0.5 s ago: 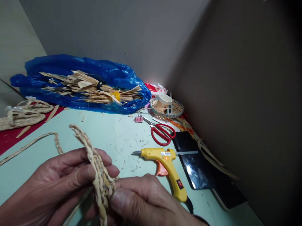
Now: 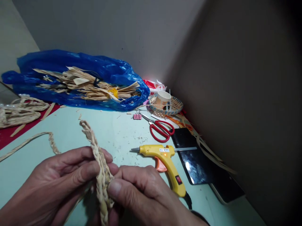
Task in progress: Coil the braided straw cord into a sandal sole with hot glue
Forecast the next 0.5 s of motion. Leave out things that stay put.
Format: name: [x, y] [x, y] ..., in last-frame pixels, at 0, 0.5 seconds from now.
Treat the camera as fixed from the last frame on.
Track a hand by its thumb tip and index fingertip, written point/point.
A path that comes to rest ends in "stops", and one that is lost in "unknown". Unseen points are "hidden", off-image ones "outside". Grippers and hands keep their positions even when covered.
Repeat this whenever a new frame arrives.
braided straw cord: [102, 176] [101, 167]
right hand: [104, 181]/[98, 214] [110, 187]/[112, 192]

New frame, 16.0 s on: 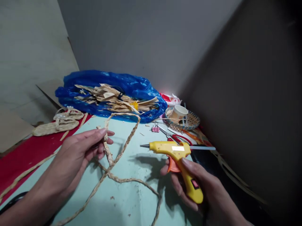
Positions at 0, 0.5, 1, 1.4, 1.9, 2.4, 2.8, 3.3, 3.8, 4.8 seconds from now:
braided straw cord: [108, 153] [115, 160] [126, 167] [136, 172] [136, 170] [131, 172] [130, 171] [128, 172] [129, 175] [136, 167]
yellow hot glue gun: [177, 154] [197, 169] [196, 172] stops
left hand: [112, 130]/[111, 135] [118, 139]/[115, 136] [122, 148]/[125, 140] [124, 154]/[127, 146] [125, 160]/[127, 150] [124, 158]/[125, 149] [127, 151]/[127, 148] [127, 154]/[125, 147] [131, 153]/[128, 145] unknown
right hand: [178, 156]/[164, 171] [195, 168]/[185, 185] [190, 170]/[181, 149] [160, 170]/[151, 167] [167, 170]/[156, 189] [149, 177]/[141, 192] [149, 185]/[136, 180] [139, 186]/[135, 174] [141, 184]/[135, 176] [152, 178]/[149, 171]

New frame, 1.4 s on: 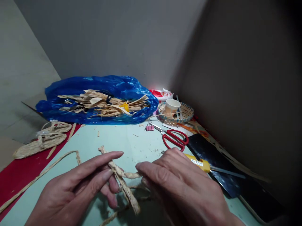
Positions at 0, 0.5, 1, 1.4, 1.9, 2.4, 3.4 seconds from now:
left hand: [111, 165]/[115, 155] [114, 170]/[118, 158] [113, 168]/[115, 158] [114, 161]/[118, 156] [116, 164]/[116, 154] [120, 161]/[119, 152] unknown
right hand: [147, 179]/[139, 176] [153, 180]/[147, 201] [138, 188]/[135, 205] [139, 198]/[127, 193] [130, 199]/[125, 185] [134, 195]/[127, 187] [143, 188]/[139, 180]

